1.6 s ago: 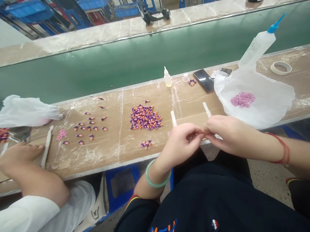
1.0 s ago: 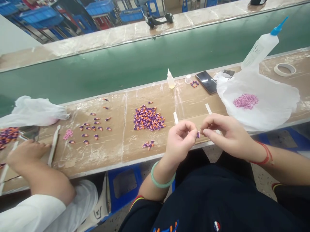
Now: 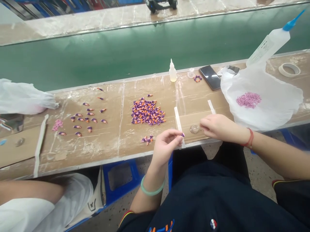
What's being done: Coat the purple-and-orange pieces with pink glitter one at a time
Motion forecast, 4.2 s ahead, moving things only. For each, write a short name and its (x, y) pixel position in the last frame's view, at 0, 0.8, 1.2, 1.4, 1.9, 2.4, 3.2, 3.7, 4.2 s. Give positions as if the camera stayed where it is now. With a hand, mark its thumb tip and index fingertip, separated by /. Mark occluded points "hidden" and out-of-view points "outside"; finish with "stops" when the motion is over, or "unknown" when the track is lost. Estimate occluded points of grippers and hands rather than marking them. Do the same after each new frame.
purple-and-orange piece: (183, 135) (190, 136) (196, 140) (197, 139) (197, 138) (195, 136) (140, 142) hidden hidden
small bunch of purple-and-orange pieces: (147, 139) (147, 139) (147, 139) (147, 139) (147, 139) (147, 139) (147, 139) (139, 147) hidden
left hand: (184, 136)/(182, 134) (192, 142)/(188, 137) (198, 147)/(195, 141) (198, 146)/(195, 141) (199, 144)/(195, 140) (197, 141)/(194, 138) (137, 145)/(138, 144) (131, 150)/(135, 150) (159, 153)/(158, 151)
right hand: (203, 127)/(207, 131) (202, 131)/(203, 137) (205, 139)/(205, 145) (205, 139)/(205, 146) (204, 139)/(202, 144) (201, 136)/(205, 144) (192, 139)/(187, 142) (147, 150)/(136, 144) (154, 169)/(152, 172)

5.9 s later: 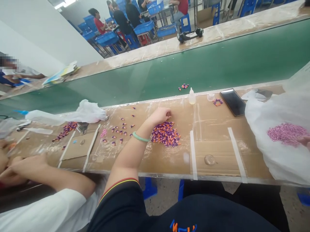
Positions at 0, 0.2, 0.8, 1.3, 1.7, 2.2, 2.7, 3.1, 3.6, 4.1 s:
purple-and-orange piece: (169, 115) (166, 110) (180, 156) (189, 166) (187, 163) (227, 191) hidden hidden hidden (226, 174)
white plastic bag holding pink glitter bits: (283, 134) (283, 134) (283, 134) (283, 134) (283, 134) (280, 137) (284, 139) (282, 143) (284, 146) (280, 146)
left hand: (170, 118)/(171, 117) (168, 113)/(169, 114) (183, 157)/(178, 157) (192, 166)/(187, 165) (191, 164)/(186, 164) (229, 193)/(228, 193) (271, 209)/(270, 212) (269, 203)/(258, 198) (238, 130)/(227, 127) (228, 179)/(219, 171)

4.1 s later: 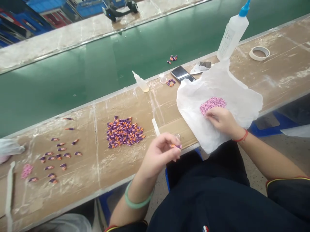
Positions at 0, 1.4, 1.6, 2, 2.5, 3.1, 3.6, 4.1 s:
purple-and-orange piece: (175, 146) (197, 147) (195, 149) (194, 151) (192, 152) (190, 153) (189, 158) (188, 160)
left hand: (180, 149)/(175, 146) (197, 145)/(197, 150) (196, 145)/(196, 147) (194, 149)/(193, 155) (192, 162)/(194, 162) (192, 163)/(194, 169) (187, 158)/(187, 163) (187, 161)/(184, 169)
right hand: (207, 117)/(206, 120) (198, 145)/(198, 145) (196, 146)/(193, 147) (196, 152)/(190, 150) (199, 161)/(202, 164) (193, 160)/(197, 162) (197, 157)/(200, 165) (194, 159)/(196, 167)

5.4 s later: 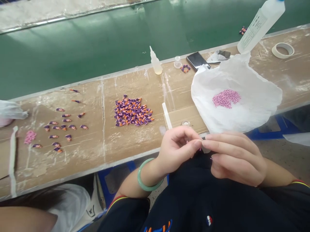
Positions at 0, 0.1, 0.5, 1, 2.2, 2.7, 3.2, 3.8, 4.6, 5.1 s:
purple-and-orange piece: (201, 147) (201, 147) (200, 149) (203, 153) (170, 138) (169, 138) (171, 139) (188, 143) (193, 142) (192, 141)
left hand: (204, 143)/(200, 146) (205, 143)/(200, 146) (208, 146)/(198, 149) (208, 149)/(202, 153) (171, 139)/(170, 138) (174, 140)/(172, 140) (173, 143)/(171, 141) (189, 149)/(188, 144) (194, 148)/(192, 143) (193, 147)/(191, 144)

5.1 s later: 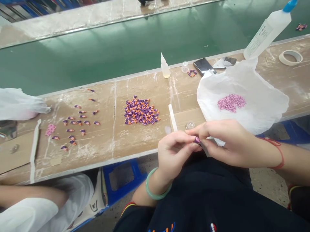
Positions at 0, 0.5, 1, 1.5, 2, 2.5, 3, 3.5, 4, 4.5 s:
purple-and-orange piece: (198, 140) (197, 139) (198, 135) (174, 131) (158, 137) (158, 140) stops
purple-and-orange piece: hidden hidden hidden hidden hidden hidden hidden (153, 121) (150, 126) (168, 142)
left hand: (198, 146)/(196, 142) (196, 143)/(195, 141) (198, 139)/(196, 137) (176, 134)/(171, 131) (160, 138)/(160, 138) (149, 125)/(150, 126) (152, 128)/(153, 129) (150, 129)/(155, 124) (152, 127)/(147, 124) (169, 143)/(164, 139)
right hand: (201, 142)/(204, 151) (203, 141)/(208, 149) (205, 137)/(212, 146) (294, 62)/outside (233, 106)/(233, 106) (228, 109)/(229, 110) (231, 106)/(229, 107) (229, 105)/(229, 105) (235, 101)/(238, 98) (235, 105)/(234, 105)

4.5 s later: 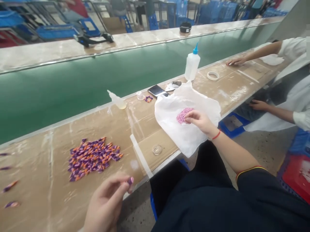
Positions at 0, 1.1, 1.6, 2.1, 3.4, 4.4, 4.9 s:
purple-and-orange piece: (130, 181) (169, 167) (178, 155) (173, 158) (171, 159) (144, 173) (148, 174)
left hand: (130, 182)/(125, 179) (167, 168)/(169, 166) (180, 154)/(180, 158) (177, 153)/(177, 158) (169, 158)/(171, 165) (145, 173)/(144, 173) (152, 176)/(150, 175)
right hand: (185, 119)/(186, 118) (188, 142)/(187, 135) (185, 151)/(175, 153) (178, 163)/(173, 163) (177, 159)/(178, 162) (168, 148)/(172, 150) (158, 149)/(164, 148)

